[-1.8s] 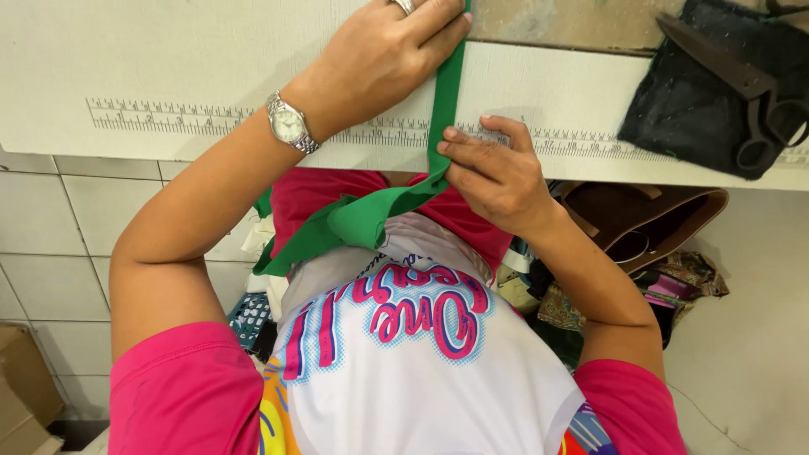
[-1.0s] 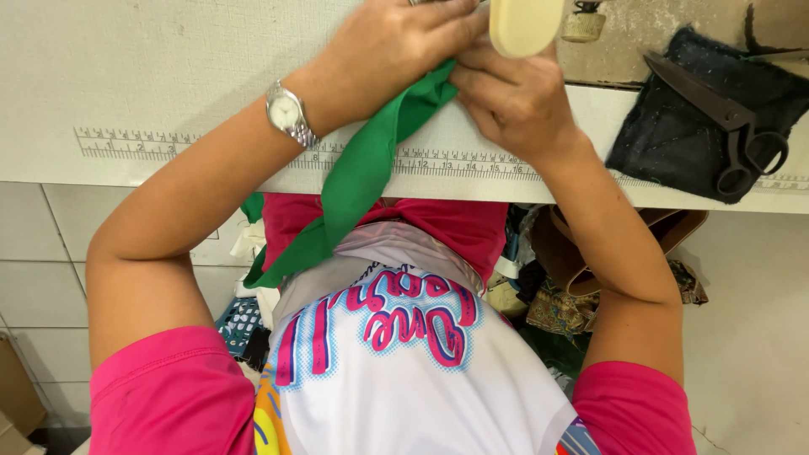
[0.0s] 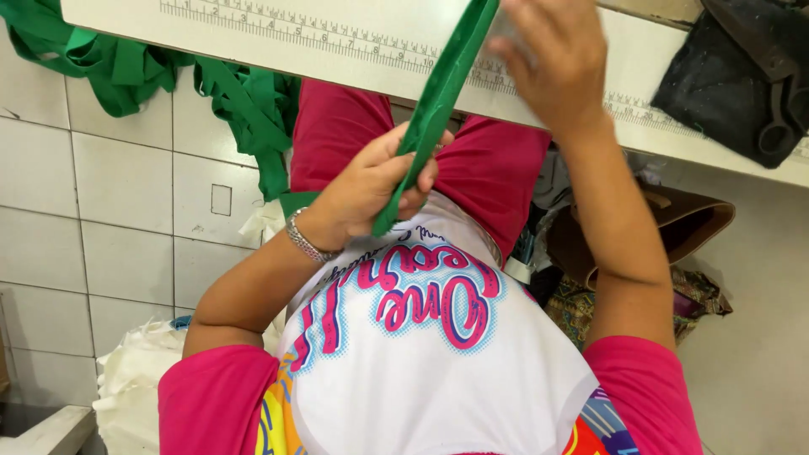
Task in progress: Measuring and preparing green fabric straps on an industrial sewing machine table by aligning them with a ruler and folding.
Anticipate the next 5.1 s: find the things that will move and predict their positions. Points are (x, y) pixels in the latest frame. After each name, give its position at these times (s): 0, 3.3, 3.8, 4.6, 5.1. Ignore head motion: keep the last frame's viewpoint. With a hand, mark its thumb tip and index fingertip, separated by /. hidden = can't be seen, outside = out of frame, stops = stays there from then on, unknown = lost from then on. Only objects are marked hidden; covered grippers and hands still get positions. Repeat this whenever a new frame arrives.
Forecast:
green fabric strap: (442, 95) (476, 45) (486, 49) (508, 66) (508, 66)
green fabric strap: hidden (358, 89) (328, 120) (356, 187) (378, 176)
black tailor's scissors: (771, 61) (771, 61) (771, 61) (635, 136) (689, 120)
right hand: (482, 58)/(501, 17) outside unknown

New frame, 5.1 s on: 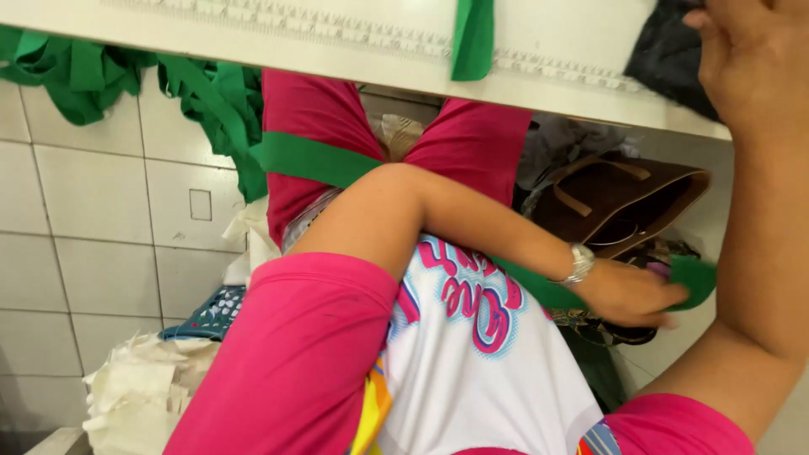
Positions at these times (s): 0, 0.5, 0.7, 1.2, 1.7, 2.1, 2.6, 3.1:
green fabric strap: (474, 38) (465, 46) (476, 53) (453, 55) (447, 42) (456, 31) (455, 19) outside
green fabric strap: (354, 168) (414, 191) stops
black tailor's scissors: (655, 91) (706, 72) (726, 65) stops
left hand: (667, 314)/(661, 300) (455, 87)/(458, 67) (469, 86)/(476, 67) (435, 92)/(451, 71) (422, 76)/(432, 74) (446, 59)/(444, 61) (455, 57)/(455, 51) (465, 39)/(461, 37)

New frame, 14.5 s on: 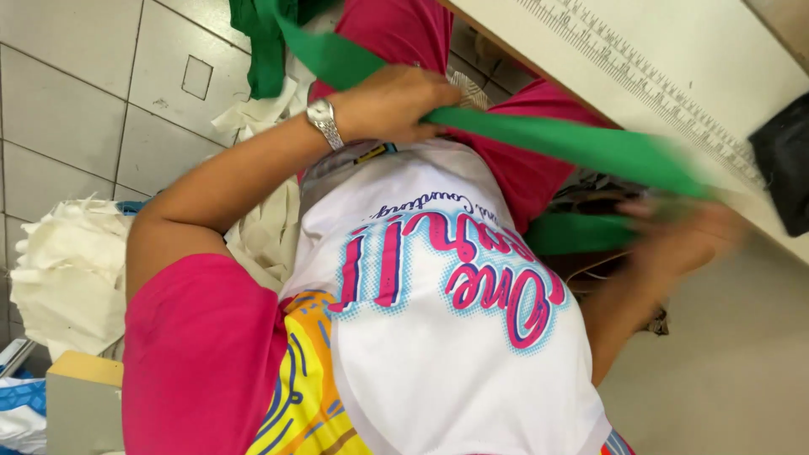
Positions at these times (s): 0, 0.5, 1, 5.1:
green fabric strap: (556, 139) hidden hidden (637, 65)
green fabric strap: hidden (417, 28) (408, 133) hidden
left hand: (440, 132)/(443, 111) (380, 67)/(392, 46) (526, 259)/(552, 255) unknown

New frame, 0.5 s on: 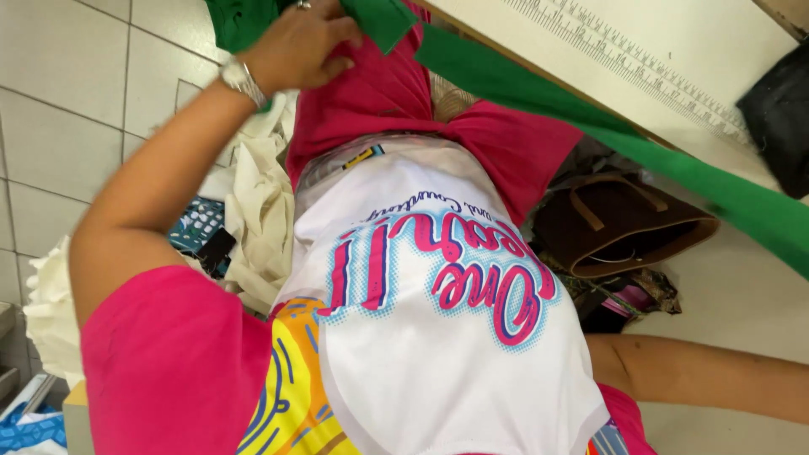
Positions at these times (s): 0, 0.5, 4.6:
green fabric strap: (379, 19) (372, 126) hidden
left hand: (347, 64)/(357, 40) (507, 242)/(535, 235) unknown

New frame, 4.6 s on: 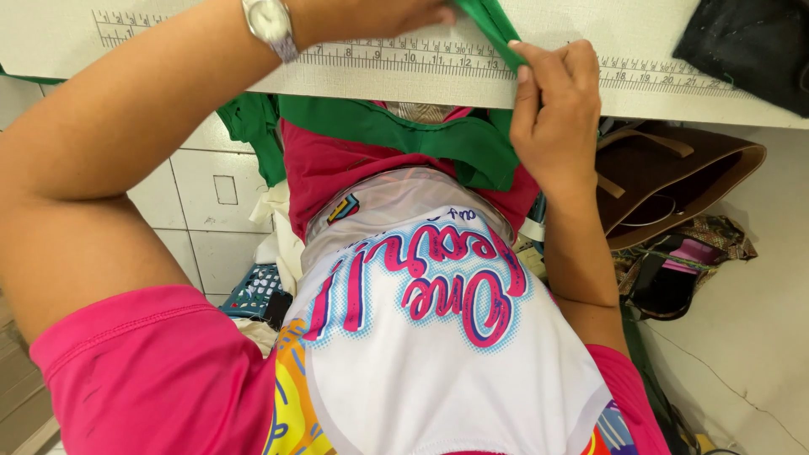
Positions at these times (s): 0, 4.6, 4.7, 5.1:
right hand: (526, 68)/(515, 43) outside outside outside

